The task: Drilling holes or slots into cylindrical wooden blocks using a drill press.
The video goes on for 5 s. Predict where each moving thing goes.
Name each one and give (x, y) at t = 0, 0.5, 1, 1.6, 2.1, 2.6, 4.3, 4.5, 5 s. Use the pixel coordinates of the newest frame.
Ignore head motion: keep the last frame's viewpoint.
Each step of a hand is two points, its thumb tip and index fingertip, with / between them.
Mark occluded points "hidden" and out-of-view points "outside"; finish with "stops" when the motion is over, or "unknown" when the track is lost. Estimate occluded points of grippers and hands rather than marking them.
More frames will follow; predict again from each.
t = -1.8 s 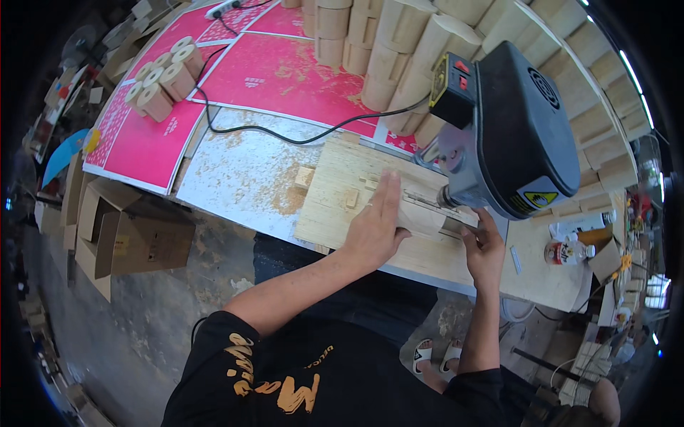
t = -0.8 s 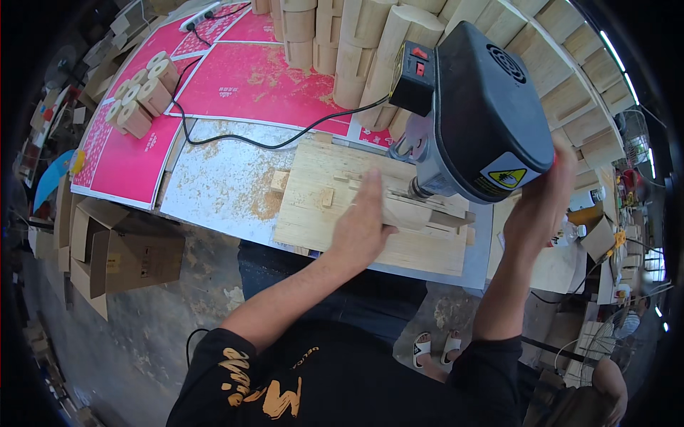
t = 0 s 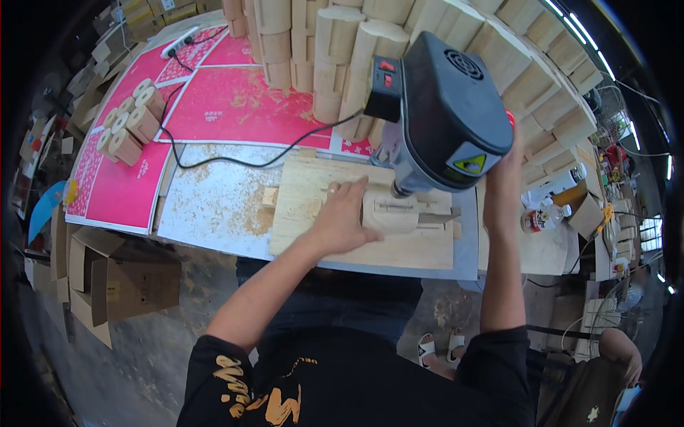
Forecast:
cylindrical wooden block: (390, 211) (202, 218) (129, 157) (129, 136) stops
cylindrical wooden block: (273, 15) (273, 15) (273, 15) (270, 6) (251, 3) (220, 224) (408, 256) (389, 254) (430, 267)
wooden holding jig: (432, 215) (403, 231) (404, 231) (398, 244) (413, 258) (420, 268) (446, 249) stops
left hand: (373, 235)/(363, 176) (213, 247)/(222, 241) (142, 163)/(122, 150) (277, 27)/(239, 11) (248, 9)/(243, 15) (221, 256)/(200, 210) (383, 270)/(387, 232) (395, 263)/(383, 219) (411, 249)/(412, 237)
right hand: (485, 148)/(499, 124) (449, 240)/(450, 227) (445, 237)/(453, 212) (449, 253)/(445, 234) (471, 285)/(467, 265) (476, 279)/(476, 262) (436, 253)/(438, 233) (431, 243)/(434, 225) (482, 293)/(487, 278)

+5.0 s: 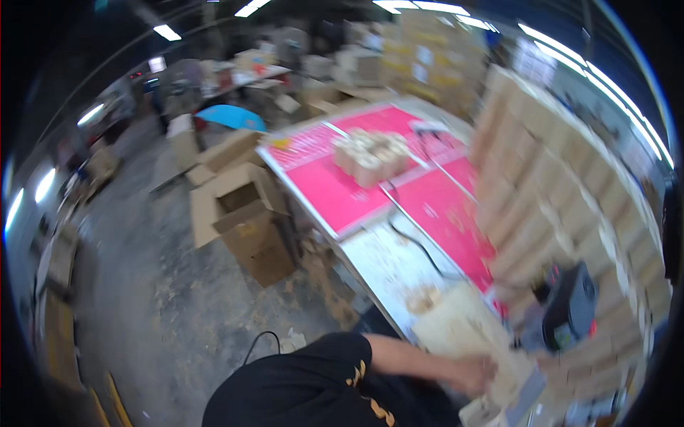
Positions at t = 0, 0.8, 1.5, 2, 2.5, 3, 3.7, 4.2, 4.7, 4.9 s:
cylindrical wooden block: (481, 409) (486, 381) (456, 320) (460, 326) (473, 339) (486, 351) (493, 357) (448, 338) (449, 335) (466, 340)
wooden holding jig: (503, 394) (503, 389) (489, 342) (509, 360) (509, 360) (516, 362) (522, 365) (492, 366) (495, 363) (505, 365)
drill press lever with red knob: (592, 329) (592, 329) (592, 329) (590, 316) (534, 374) (537, 371) (592, 321) stops
left hand: (478, 390)/(484, 383) (453, 313)/(459, 287) (452, 338)/(458, 300) (459, 346)/(464, 306) unknown
right hand: outside (505, 409)/(515, 401) (484, 349)/(494, 339) (590, 308)/(580, 298) (524, 373)/(523, 369) (529, 373)/(525, 371) (559, 361)/(556, 349) (502, 386)/(511, 376) (496, 378)/(506, 368) (496, 371)/(508, 362)

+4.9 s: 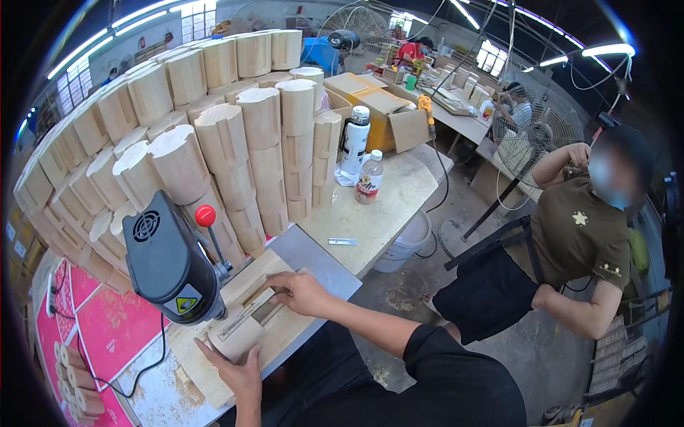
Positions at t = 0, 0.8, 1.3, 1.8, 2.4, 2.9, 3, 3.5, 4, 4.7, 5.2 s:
cylindrical wooden block: (235, 334) (221, 334) (228, 326) (237, 318) (242, 319) (214, 365) (209, 374) (213, 364) (233, 322) (224, 329) (228, 324)
wooden holding jig: (261, 305) (253, 305) (253, 305) (269, 289) (274, 290) (248, 333) (246, 330) (264, 323) (269, 288) (251, 304) (251, 304)
drill press lever with red knob: (204, 216) (198, 215) (249, 310) (206, 258) (206, 210) (203, 212) (203, 212) (203, 212) (208, 221) (217, 233) (245, 273)
left hand: (254, 349)/(199, 334) (241, 343)/(191, 332) (254, 337)/(200, 327) (262, 325)/(208, 317) (249, 334)/(219, 311) (214, 401)/(191, 375) (213, 398)/(183, 373) (223, 382)/(211, 362) (262, 326)/(201, 320) (248, 337)/(194, 328) (254, 332)/(200, 325)
right hand: (274, 302)/(266, 286) (230, 228)/(219, 211) (272, 306)/(274, 303) (232, 236)/(227, 239) (211, 219)/(211, 200) (276, 320)/(269, 306) (272, 325)/(264, 311) (288, 304)/(276, 291) (281, 279)/(274, 263) (230, 210)/(225, 224) (244, 260)/(240, 262)

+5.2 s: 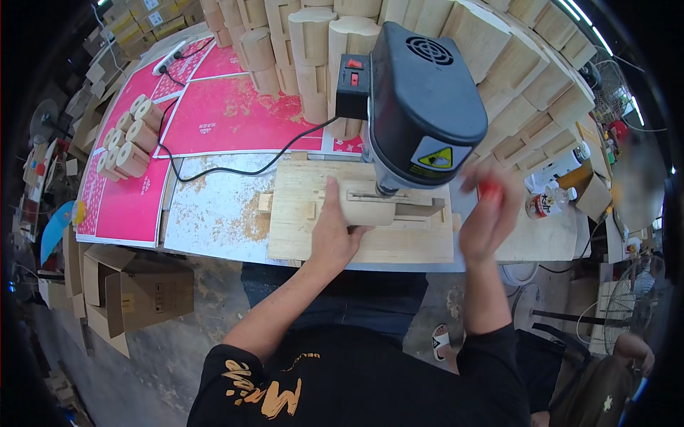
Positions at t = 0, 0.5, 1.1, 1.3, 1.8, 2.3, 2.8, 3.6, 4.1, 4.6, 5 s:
cylindrical wooden block: (367, 203) (392, 202) (382, 208) (354, 228) (265, 264) (159, 218) (120, 179) (126, 182) stops
cylindrical wooden block: (256, 49) (256, 49) (256, 49) (256, 49) (256, 49) (256, 49) (256, 49) (226, 59) (304, 245) (324, 243) (336, 241)
wooden holding jig: (417, 208) (428, 207) (416, 207) (392, 213) (379, 233) (393, 219) (392, 220) (390, 264) (386, 247) (393, 244) (403, 240)
drill press lever with red knob: (489, 192) (449, 216) (494, 108) (484, 98) stops
left hand: (368, 226)/(329, 179) (386, 224)/(355, 178) (364, 222)/(340, 169) (339, 254)/(328, 205) (268, 289)/(245, 240) (175, 235)/(146, 210) (145, 170)/(122, 165) (230, 51)/(231, 49) (292, 265)/(306, 215) (303, 255)/(329, 229) (319, 261)/(341, 235)
right hand: (473, 174)/(461, 170) (424, 217)/(430, 214) (468, 124)/(465, 104) (413, 200)/(416, 170) (441, 249)/(434, 237) (446, 238)/(449, 223) (442, 246)/(448, 229) (464, 284)/(456, 266) (431, 251)/(431, 236) (436, 245)/(436, 228) (443, 241)/(443, 224)

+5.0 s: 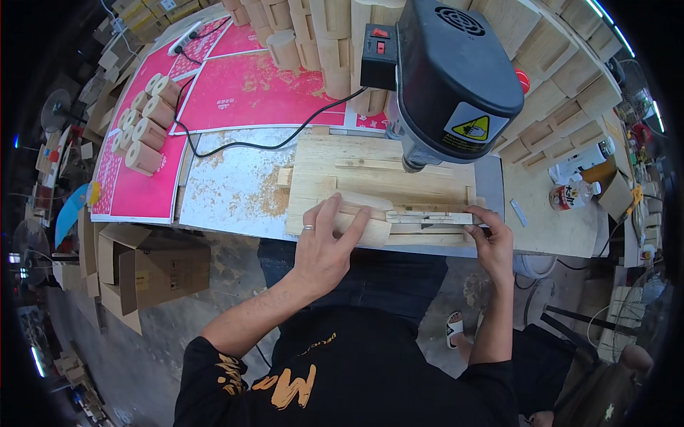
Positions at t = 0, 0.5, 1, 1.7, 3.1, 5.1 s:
cylindrical wooden block: (361, 219) (395, 197) (388, 177) (390, 180) (340, 230) (389, 180)
wooden holding jig: (427, 222) (446, 207) (440, 188) (438, 188) (405, 226) (438, 189)
drill press lever with red knob: (522, 81) (522, 81) (500, 143) (472, 200) (524, 84) (471, 203)
left hand: (342, 240)/(366, 212) (399, 225)/(362, 171) (397, 208)/(351, 154) (396, 208)/(353, 156) (330, 256)/(328, 209) (386, 208)/(352, 153)
right hand: (469, 226)/(470, 209) (462, 213)/(466, 196) (451, 193)/(466, 174) (460, 204)/(460, 197) (443, 231)/(440, 212) (456, 201)/(458, 199)

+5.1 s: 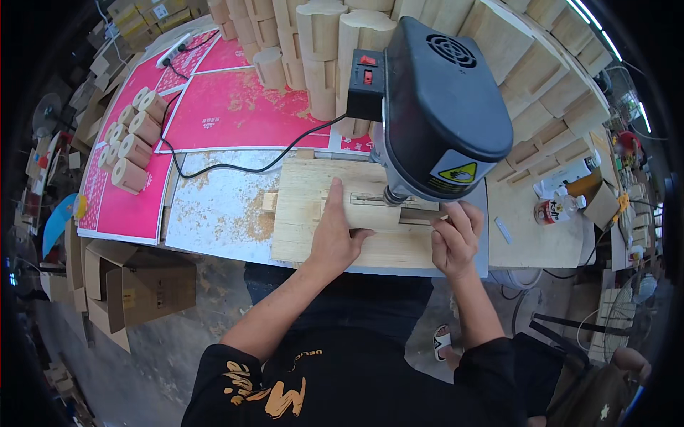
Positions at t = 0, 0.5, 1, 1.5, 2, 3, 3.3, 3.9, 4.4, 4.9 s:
cylindrical wooden block: (372, 206) (396, 207) (387, 206) (267, 239) (328, 219) (367, 211) (354, 209) (351, 207) (367, 208) (374, 203)
wooden holding jig: (420, 215) (439, 214) (438, 213) (403, 233) (395, 229) (415, 217) (442, 221) stops
drill press lever with red knob: (453, 226) (481, 236) (497, 108) (505, 112) (505, 112) (505, 112) (505, 112) (440, 226) (452, 232) (484, 102)
left hand: (369, 231)/(334, 178) (388, 230)/(357, 180) (385, 226)/(360, 171) (262, 268)/(259, 224) (302, 241)/(311, 215) (360, 231)/(327, 187) (354, 229)/(320, 185) (354, 227)/(320, 181) (369, 230)/(341, 180) (364, 219)/(358, 170)
right hand: (438, 226)/(440, 223) (465, 225)/(458, 216) (511, 134)/(497, 108) (451, 249)/(452, 235) (436, 232)/(441, 216) (426, 232)/(433, 196) (456, 187)/(459, 153) (427, 227)/(427, 221) (435, 225)/(440, 222) (472, 108)/(475, 89)

